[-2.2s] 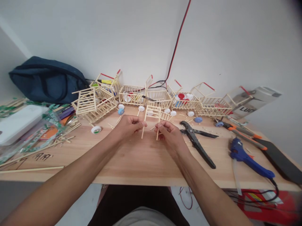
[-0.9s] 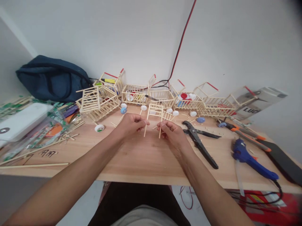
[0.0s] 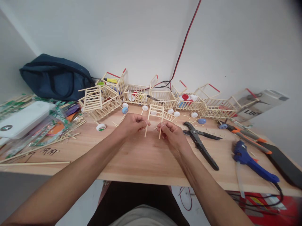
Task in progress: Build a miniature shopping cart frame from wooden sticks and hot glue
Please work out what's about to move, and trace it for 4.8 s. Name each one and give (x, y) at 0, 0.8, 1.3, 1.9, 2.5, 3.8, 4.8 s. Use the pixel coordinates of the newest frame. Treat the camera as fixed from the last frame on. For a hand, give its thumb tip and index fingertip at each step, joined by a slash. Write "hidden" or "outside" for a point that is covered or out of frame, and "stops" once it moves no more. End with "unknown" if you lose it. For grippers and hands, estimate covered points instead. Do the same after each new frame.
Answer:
ladder-shaped wooden stick frame: (155, 116) (151, 108) (144, 101) (144, 100) (146, 102) (159, 119) (162, 121)
short wooden stick: hidden hidden hidden hidden hidden (175, 122) (159, 128)
left hand: (150, 123)/(149, 126) (146, 114)/(143, 118) (141, 109)/(138, 111) (141, 108)/(137, 111) (142, 110)/(140, 113) (155, 125)/(151, 128) (161, 130)/(157, 134)
right hand: (160, 124)/(158, 127) (162, 127)/(159, 125) (137, 184)/(130, 180) (107, 148)/(112, 131) (152, 146)/(144, 136) (179, 124)/(178, 124) (162, 127)/(162, 129)

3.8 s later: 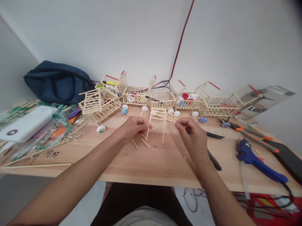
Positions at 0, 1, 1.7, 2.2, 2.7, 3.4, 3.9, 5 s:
ladder-shaped wooden stick frame: (158, 119) (161, 121) (161, 120) (158, 122) (159, 121) (161, 123) (160, 123) (149, 109)
short wooden stick: (174, 122) (158, 128) (158, 128) (158, 127) (159, 127) (160, 128) (158, 128) hidden
left hand: (153, 125)/(150, 129) (160, 130)/(156, 134) (157, 128)/(157, 136) (155, 124)/(154, 131) (155, 125)/(154, 131) (156, 126)/(157, 132) (154, 127)/(154, 127) (146, 114)/(144, 115)
right hand: (178, 124)/(177, 124) (161, 127)/(161, 130) (161, 129)/(160, 130) (172, 124)/(162, 129) (166, 126)/(163, 131) (165, 128)/(166, 132) (164, 129)/(163, 132) (154, 144)/(153, 146)

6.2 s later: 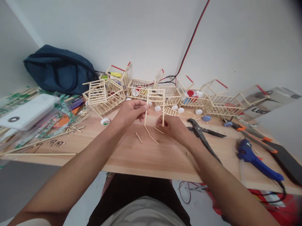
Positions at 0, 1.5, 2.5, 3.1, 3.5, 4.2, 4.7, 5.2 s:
ladder-shaped wooden stick frame: (156, 102) (156, 103) (163, 116) (161, 113) (159, 110) (162, 112) stops
short wooden stick: (147, 131) hidden (162, 119) (158, 118) (161, 115) (162, 116) stops
left hand: (154, 107)/(150, 108) (154, 107)/(149, 109) (161, 120)/(156, 122) (160, 118)/(156, 122) (157, 114)/(153, 118) (158, 115)/(155, 119) (158, 116)/(156, 120) (160, 117)/(156, 120)
right hand: (160, 125)/(159, 128) (162, 126)/(161, 128) (165, 120)/(164, 122) (162, 118)/(161, 120) (174, 115)/(170, 120) (168, 117)/(165, 121) stops

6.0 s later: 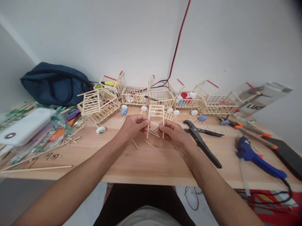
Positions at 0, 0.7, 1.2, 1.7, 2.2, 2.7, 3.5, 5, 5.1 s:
ladder-shaped wooden stick frame: (156, 117) (158, 123) (158, 122) (157, 127) (157, 127) (156, 128) (156, 132) stops
blue hot glue gun: (246, 150) (246, 150) (246, 150) (246, 150) (246, 150) (246, 150) (246, 150) hidden (240, 131)
short wooden stick: (155, 124) (158, 145) (160, 141) (172, 147) (222, 137) (200, 134) (164, 130) hidden hidden
left hand: (154, 122)/(151, 124) (156, 126)/(153, 128) (158, 126)/(154, 128) (156, 129)/(152, 129) (151, 131)/(151, 131) (152, 132)/(150, 131) (165, 129)/(161, 133) (165, 129)/(160, 127) (164, 128)/(159, 127)
right hand: (158, 126)/(159, 130) (165, 144)/(170, 150) (167, 144)/(170, 150) (178, 152)/(183, 159) (217, 137)/(216, 141) unknown

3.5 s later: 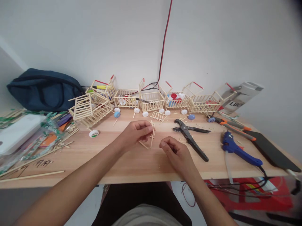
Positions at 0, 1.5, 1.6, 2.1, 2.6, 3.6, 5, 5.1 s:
blue hot glue gun: (230, 143) hidden (222, 126) (180, 129) (183, 131) stops
short wooden stick: (153, 129) hidden hidden (149, 122) (150, 124) stops
left hand: (154, 128)/(151, 132) (155, 128)/(151, 128) (154, 128)/(150, 127) (148, 126)/(148, 127) stops

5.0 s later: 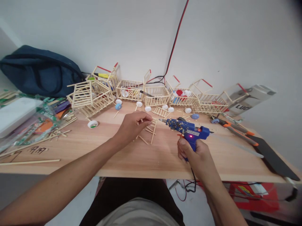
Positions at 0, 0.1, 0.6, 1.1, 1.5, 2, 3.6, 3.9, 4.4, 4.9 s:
blue hot glue gun: (190, 131) (190, 131) (191, 131) (191, 131) (188, 132) (211, 127) hidden (230, 146) stops
short wooden stick: (154, 120) (154, 120) (154, 120) (154, 120) (153, 119) (152, 116) (153, 119) (153, 118) (164, 118) (159, 124)
left hand: (151, 122)/(152, 123) (151, 122)/(152, 123) (151, 122)/(152, 123) (151, 122)/(152, 123) (151, 121)/(152, 122) (152, 121)/(151, 120) (156, 121)/(151, 121) (154, 120)/(151, 119) (145, 122)/(141, 124) (139, 126)/(139, 129)
right hand: (179, 138)/(185, 151) (179, 138)/(184, 151) (180, 138)/(185, 151) (179, 139)/(185, 152) (178, 139)/(175, 144) (199, 135)/(203, 122) unknown

